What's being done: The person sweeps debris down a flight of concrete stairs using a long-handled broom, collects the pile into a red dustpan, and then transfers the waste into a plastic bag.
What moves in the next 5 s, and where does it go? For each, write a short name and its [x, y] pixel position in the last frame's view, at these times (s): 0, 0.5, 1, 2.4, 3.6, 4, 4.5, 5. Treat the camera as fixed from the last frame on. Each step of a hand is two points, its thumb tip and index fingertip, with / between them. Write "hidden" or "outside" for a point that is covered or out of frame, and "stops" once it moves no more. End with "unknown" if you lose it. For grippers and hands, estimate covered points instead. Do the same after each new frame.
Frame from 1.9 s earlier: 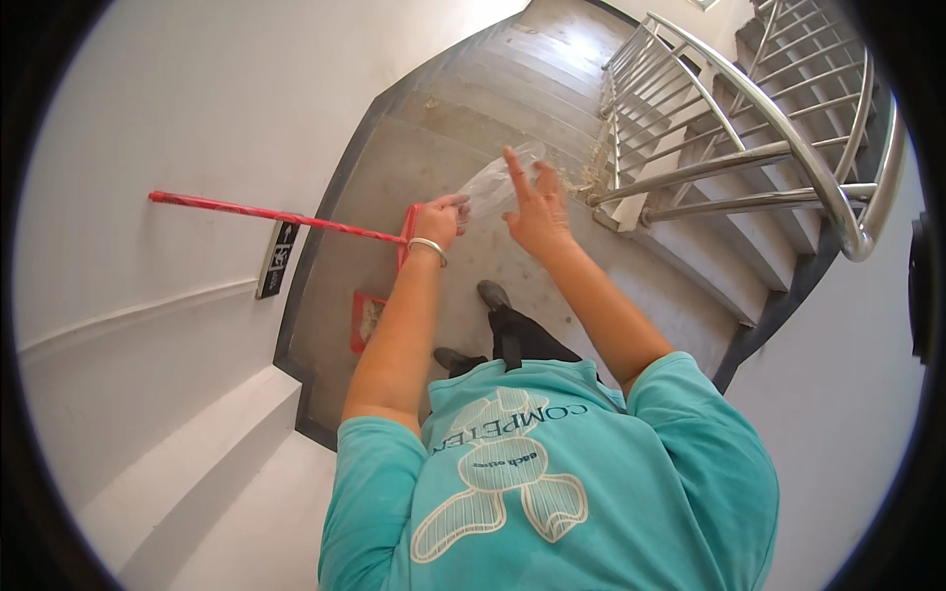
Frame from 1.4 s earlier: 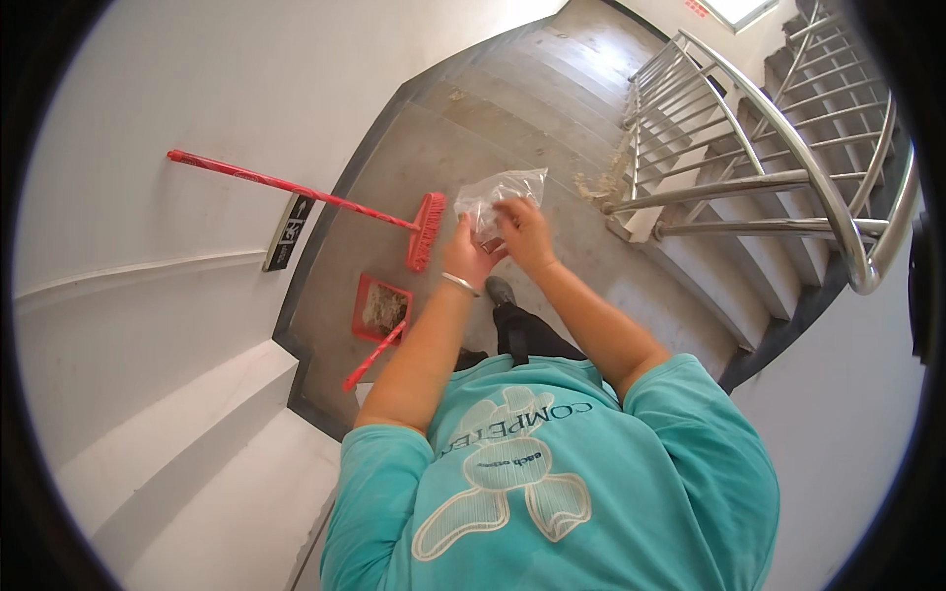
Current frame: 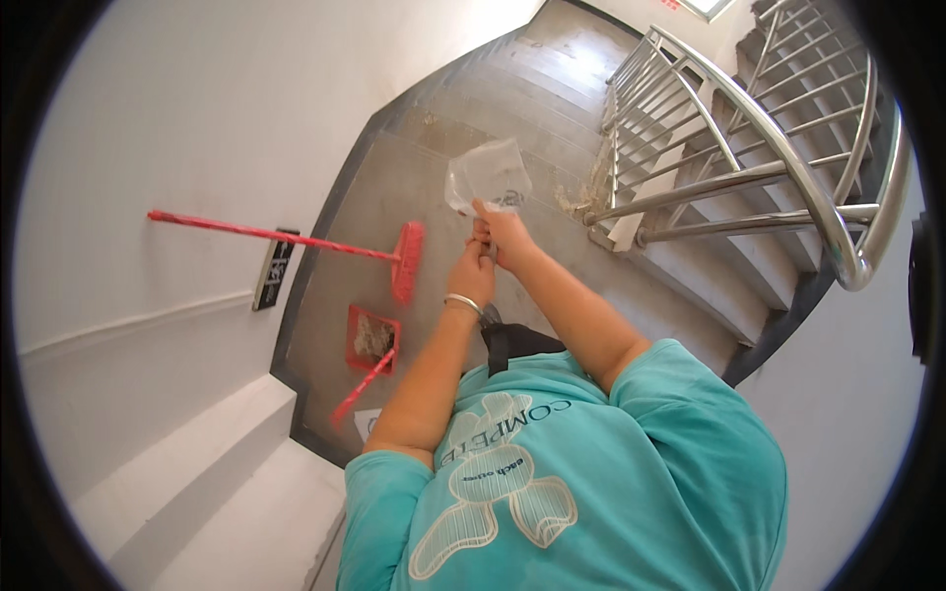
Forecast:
clear plastic bag: [488, 177] [443, 238] [410, 295] [302, 397] [323, 348] [339, 313] [344, 308] [357, 310]
left hand: [482, 253]/[483, 249] [383, 253]/[391, 261] [385, 305]/[381, 306] [299, 412]/[300, 414] [328, 359]/[326, 359] [345, 333]/[343, 331] [347, 340]/[349, 338] [353, 341]/[354, 339]
right hand: [476, 201]/[469, 213] [473, 238]/[476, 242] [428, 264]/[428, 257] [388, 384]/[381, 359] [379, 356]/[374, 350] [386, 341]/[382, 337] [401, 338]/[399, 335] [403, 327]/[403, 328]

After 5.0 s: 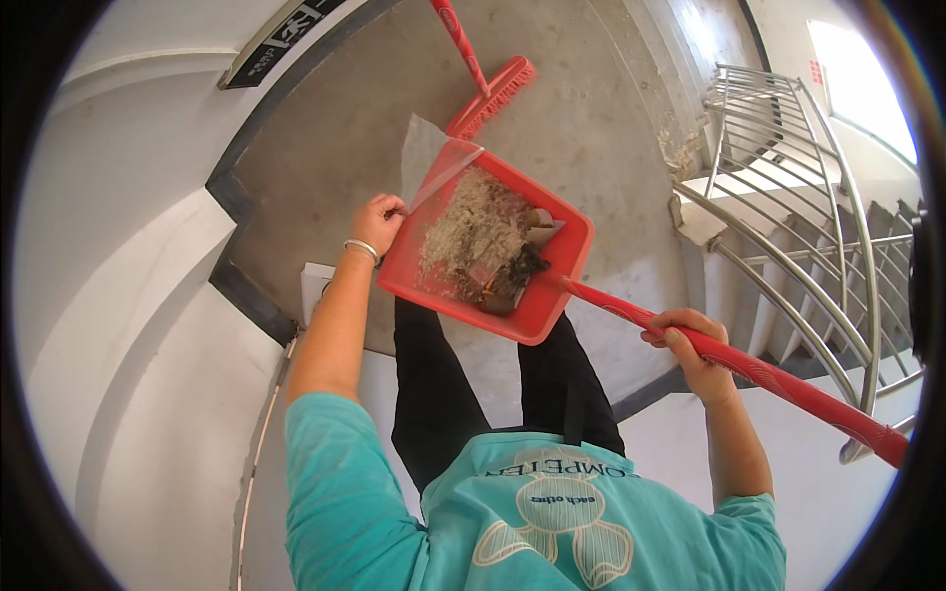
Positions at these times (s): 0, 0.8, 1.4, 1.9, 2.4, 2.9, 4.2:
clear plastic bag: [432, 163] [421, 180] [416, 195] [406, 206] [407, 222] [413, 218] [412, 205]
red long-handled dustpan: [486, 244] [470, 236] [463, 248] [452, 258] [450, 271] [463, 271] [464, 267]
left hand: [399, 216]/[404, 212] [405, 212]/[403, 211] [405, 226]/[404, 223] [399, 235]/[396, 233] [398, 248]/[397, 248] [410, 244]/[407, 243] [412, 237]/[410, 235]
right hand: [671, 331]/[660, 326] [567, 272]/[561, 269] [528, 271]/[524, 272] [510, 286]/[507, 281] [500, 282]/[499, 281] [523, 281]/[520, 283] [524, 325]/[521, 314]

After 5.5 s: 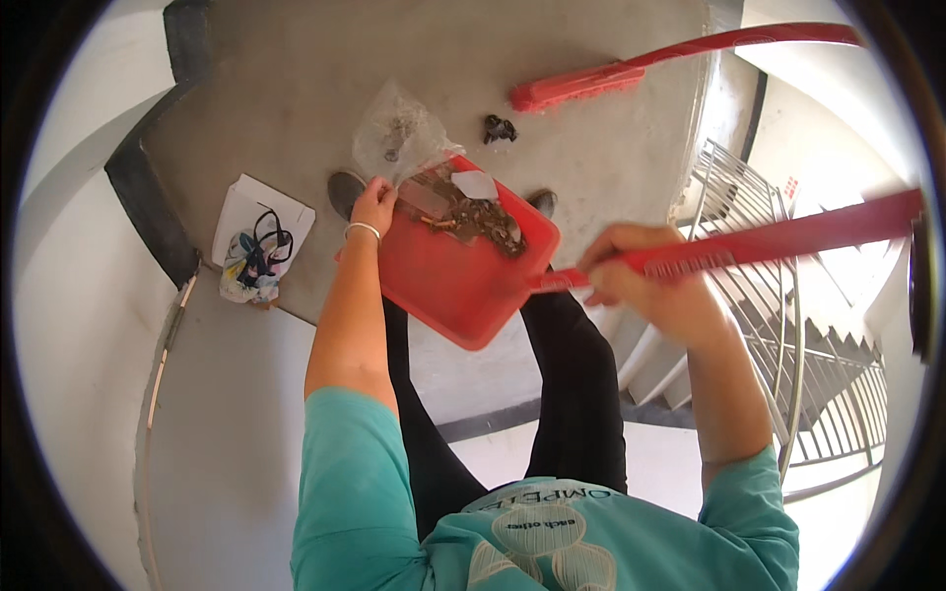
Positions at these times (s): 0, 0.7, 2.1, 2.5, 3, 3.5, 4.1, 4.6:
clear plastic bag: [399, 139] [395, 154] [386, 152] [374, 155] [372, 168] [370, 165] [371, 153] [396, 143]
red long-handled dustpan: [466, 254] [450, 272] [443, 264] [440, 272] [447, 283] [451, 279] [455, 267] [564, 231]
left hand: [392, 200]/[388, 199] [379, 209]/[374, 208] [369, 208]/[367, 208] [370, 211]/[368, 213] [378, 225]/[376, 225] [375, 228]/[372, 229] [369, 192]/[364, 192] [355, 170]/[352, 168]
right hand: [605, 279]/[596, 279] [579, 267]/[569, 271] [545, 302]/[543, 295] [501, 295]/[498, 295] [489, 324]/[502, 325] [552, 313]/[551, 312] [628, 314]/[623, 309] [704, 327]/[698, 319]

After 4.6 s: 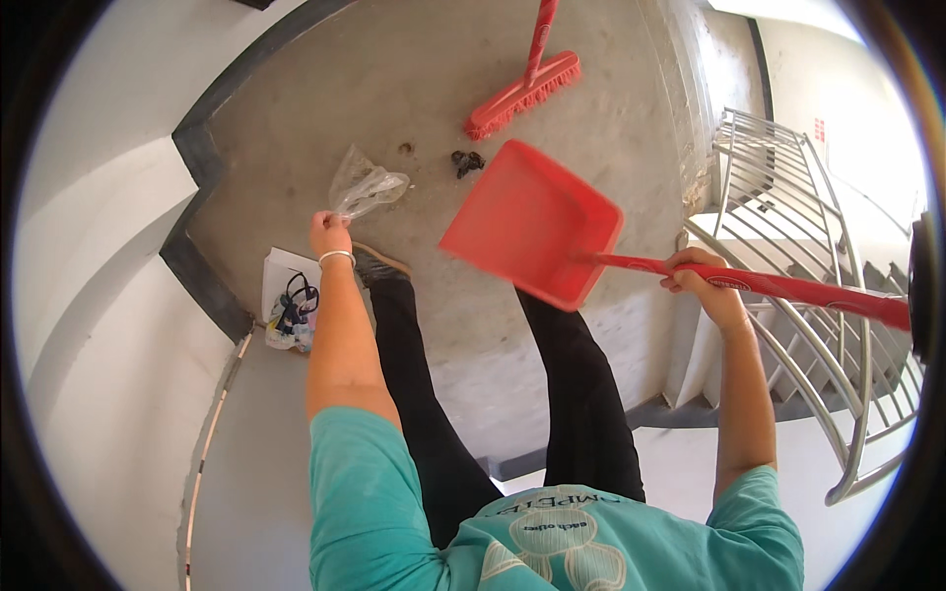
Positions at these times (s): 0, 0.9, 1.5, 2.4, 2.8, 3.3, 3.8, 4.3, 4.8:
clear plastic bag: [364, 186] [346, 171] [388, 216] [444, 201] [450, 193] [394, 189] [286, 72] [316, 49] [316, 49]
red long-handled dustpan: [535, 225] [597, 169] stops
left hand: [336, 215]/[335, 213] [334, 228]/[335, 226] [343, 250]/[347, 252] [403, 220]/[405, 233] [425, 245]/[422, 251] [332, 227]/[333, 235] [217, 126]/[226, 130] [339, 246]/[349, 257] [685, 383]/[704, 320]
right hand: [676, 278]/[669, 272] [600, 256]/[596, 253] [411, 187]/[422, 177] [475, 227]/[484, 226] [436, 197]/[482, 184] [426, 185]/[438, 191] [282, 44]/[281, 61] [439, 263]/[443, 244] [687, 365]/[696, 347]

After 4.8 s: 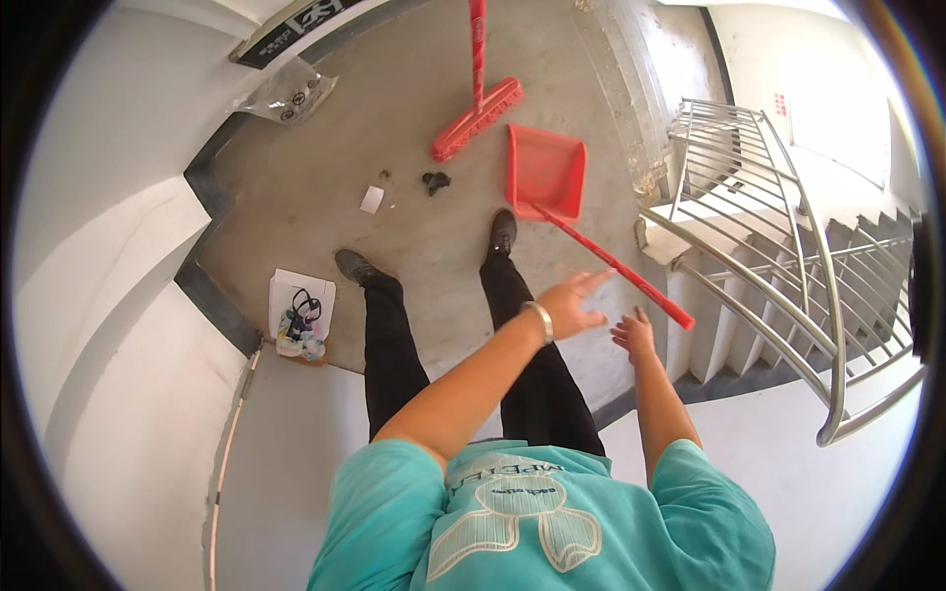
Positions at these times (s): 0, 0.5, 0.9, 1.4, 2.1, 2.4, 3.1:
red long-handled dustpan: [545, 174] [552, 183] [499, 222] [454, 289] [444, 289] [440, 281] [434, 270]
red long-handled broom: [479, 117] [479, 117] [567, 196] [485, 225] [327, 332] [402, 323] [474, 306]
left hand: [597, 317]/[605, 267] [644, 316]/[639, 312] [566, 413]/[558, 413] [501, 441]/[493, 444] [475, 442]/[473, 442] [469, 438]/[466, 436] [453, 424]/[449, 420]
right hand: [623, 317]/[633, 304] [684, 282]/[680, 277] outside [722, 30]/[719, 9] [547, 304]/[526, 284] [602, 368]/[592, 348] [611, 386]/[609, 363]

